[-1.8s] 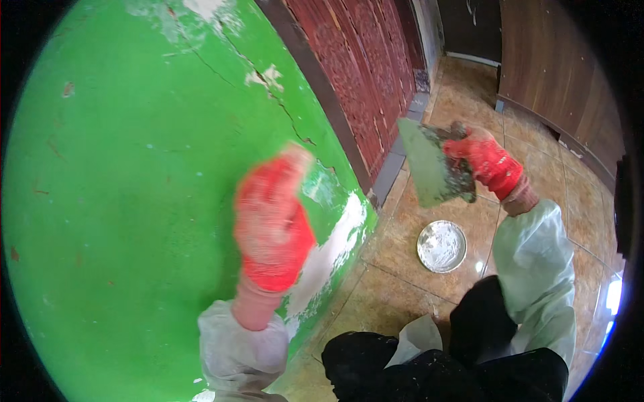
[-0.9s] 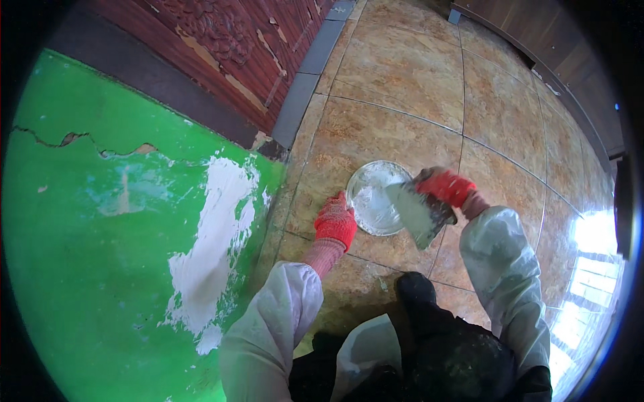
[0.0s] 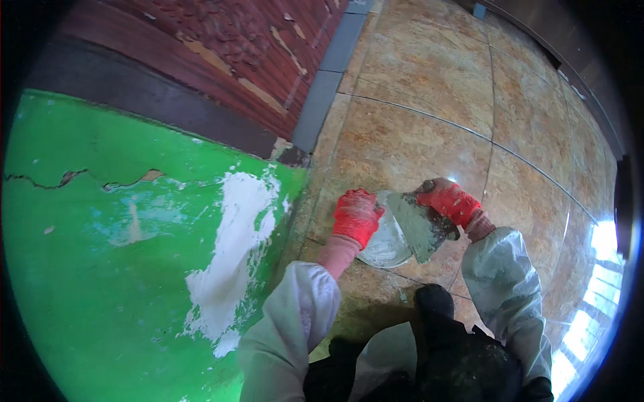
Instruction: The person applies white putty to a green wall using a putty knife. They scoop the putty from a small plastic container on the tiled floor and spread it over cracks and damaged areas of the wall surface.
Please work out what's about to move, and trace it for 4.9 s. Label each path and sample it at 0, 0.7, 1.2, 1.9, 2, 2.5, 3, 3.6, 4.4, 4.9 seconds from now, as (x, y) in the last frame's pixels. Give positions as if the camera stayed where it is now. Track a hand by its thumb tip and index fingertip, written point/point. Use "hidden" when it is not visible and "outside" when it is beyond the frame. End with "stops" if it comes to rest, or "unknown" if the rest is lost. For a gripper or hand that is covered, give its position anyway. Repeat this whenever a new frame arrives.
wide metal putty scraper: (421, 223) (425, 247) (425, 259) (420, 254) (419, 255) (416, 254) (394, 241) (390, 244) (399, 237) (405, 233)
left hand: (381, 210)/(372, 202) (394, 222)/(387, 214) (393, 239)/(389, 235) (393, 246)/(385, 235) (390, 248)/(382, 237) (383, 247)/(379, 233) (382, 242)/(385, 235) (385, 240)/(383, 235) (386, 245)/(383, 240) (393, 237)/(388, 231)
right hand: (421, 200)/(423, 198) (428, 225)/(427, 219) (419, 236)/(421, 232) (417, 240)/(416, 236) (419, 240)/(418, 234) (415, 239)/(415, 231) (401, 247)/(401, 237) (396, 256)/(395, 245) (376, 253)/(380, 245) (416, 243)/(414, 231)

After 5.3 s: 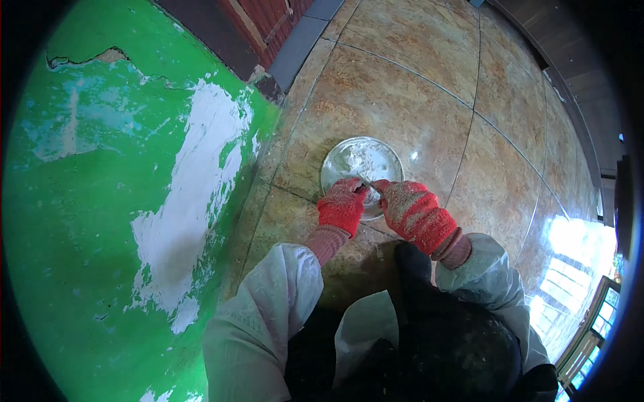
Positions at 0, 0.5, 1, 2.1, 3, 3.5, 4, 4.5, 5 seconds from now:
wide metal putty scraper: (373, 187) (372, 182) (375, 188) (386, 193) (400, 204) (401, 198) (373, 178) (408, 202) (400, 201)
right hand: (385, 201)/(380, 190) (385, 188)/(381, 182) (386, 204)/(381, 194) (391, 204)/(387, 193) (405, 180)/(408, 180) (404, 171)/(405, 173) (373, 181)/(378, 176) (416, 178)/(416, 176) (407, 178)/(406, 177)

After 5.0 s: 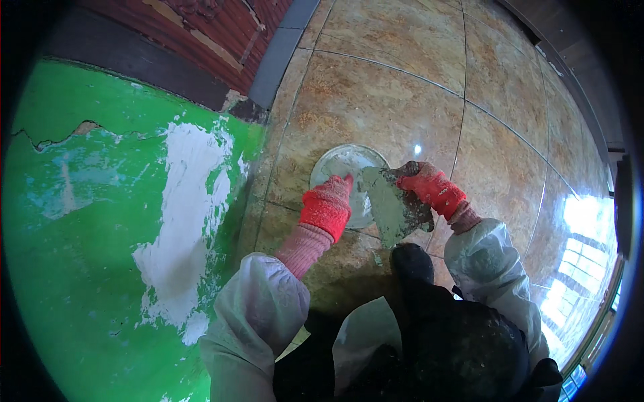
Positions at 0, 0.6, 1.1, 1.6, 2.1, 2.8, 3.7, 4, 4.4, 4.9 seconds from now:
wide metal putty scraper: (394, 204) (388, 203) (208, 139) (121, 142) (122, 146) (121, 129) (138, 121) (144, 115) (162, 109) (172, 115)
left hand: (344, 199)/(345, 188) (363, 187)/(357, 182) (168, 132)/(145, 115) (108, 166)/(84, 132) (111, 171)/(92, 135) (109, 167)/(97, 145) (126, 172)/(103, 144) (134, 176)/(110, 156) (117, 171)/(97, 146) (87, 172)/(78, 121)
right hand: (399, 181)/(398, 179) (404, 182)/(398, 180) (222, 125)/(225, 95) (136, 172)/(127, 132) (141, 197)/(114, 143) (154, 186)/(111, 139) (142, 184)/(123, 153) (147, 183)/(128, 148) (157, 187)/(130, 152) (196, 185)/(157, 131)

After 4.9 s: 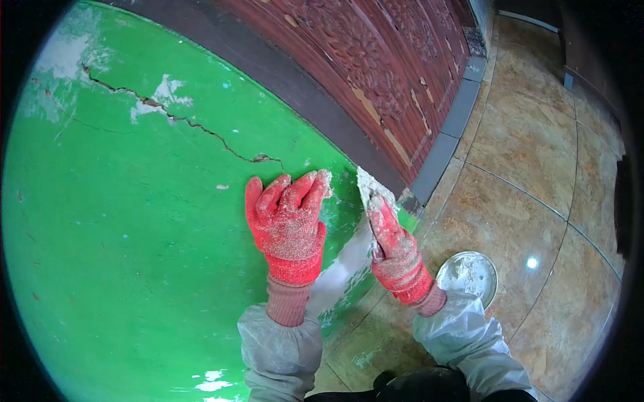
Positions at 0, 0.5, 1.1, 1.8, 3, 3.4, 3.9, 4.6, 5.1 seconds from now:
wide metal putty scraper: (374, 199) (356, 198) (347, 195) (353, 182) (360, 170) (389, 166) (368, 200) (347, 198) (353, 194)
left hand: (310, 210)/(323, 180) (320, 217)/(322, 194) (297, 251)/(307, 221) (321, 231)/(319, 198) (328, 250)/(310, 212) (342, 219)/(311, 185) (330, 197)/(305, 166) (303, 211)/(282, 170) (320, 233)/(309, 192)
right hand: (372, 249)/(366, 208) (338, 251)/(334, 208) (327, 251)/(320, 206) (329, 233)/(320, 203) (340, 213)/(345, 175) (372, 205)/(390, 157) (375, 243)/(368, 202) (331, 252)/(318, 211) (329, 244)/(323, 215)

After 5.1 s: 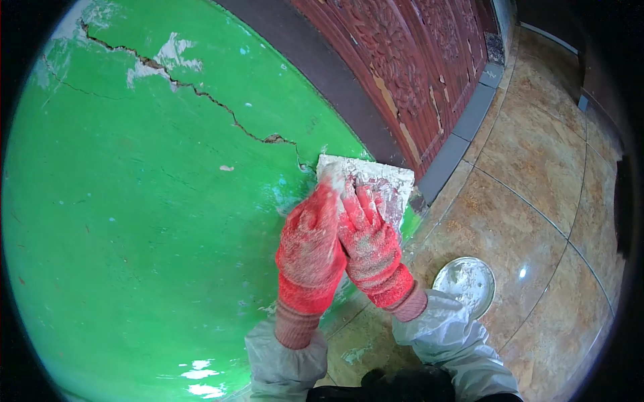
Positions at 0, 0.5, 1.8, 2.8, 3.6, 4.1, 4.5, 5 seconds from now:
wide metal putty scraper: (366, 188) (369, 183) (373, 167) (364, 195) (377, 219) (397, 215) (408, 215) (406, 207)
left hand: (327, 226)/(320, 181) (337, 228)/(334, 178) (327, 212)/(307, 179) (323, 194)/(310, 144) (311, 284)/(286, 254) (313, 301)/(292, 271) (319, 308)/(298, 275) (335, 315)/(317, 284)
right hand: (334, 238)/(330, 207) (338, 232)/(335, 198) (375, 223)/(364, 176) (350, 244)/(347, 204) (350, 257)/(341, 224) (359, 247)/(358, 209) (367, 240)/(366, 207) (364, 242)/(364, 208)

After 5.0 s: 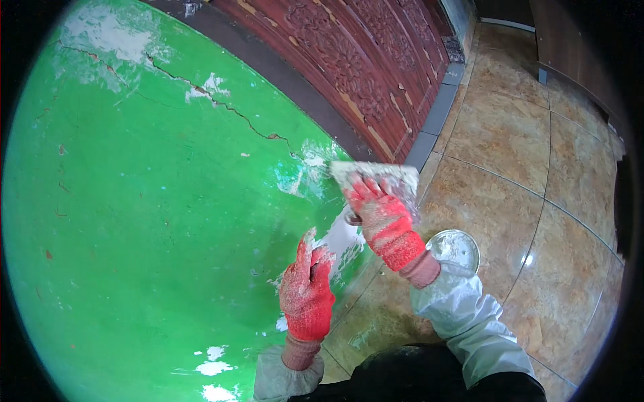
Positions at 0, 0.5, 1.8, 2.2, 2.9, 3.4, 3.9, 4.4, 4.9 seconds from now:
wide metal putty scraper: (376, 186) (359, 179) (367, 190) (369, 197) (486, 272) (487, 271) (481, 282) (481, 283) (483, 275)
left hand: (326, 263)/(309, 235) (329, 259)/(311, 234) (329, 262)/(315, 238) (330, 261)/(315, 238) (411, 310)/(414, 298) (381, 290)/(378, 275) (388, 275)/(379, 261) (398, 247)/(390, 235) (408, 246)/(410, 235)
right hand: (348, 218)/(344, 191) (341, 210)/(333, 187) (344, 216)/(335, 193) (347, 222)/(342, 194) (494, 256)/(494, 255) (488, 254)/(489, 255) (490, 266)/(487, 267) (489, 269)/(486, 269) (490, 260)/(488, 258)

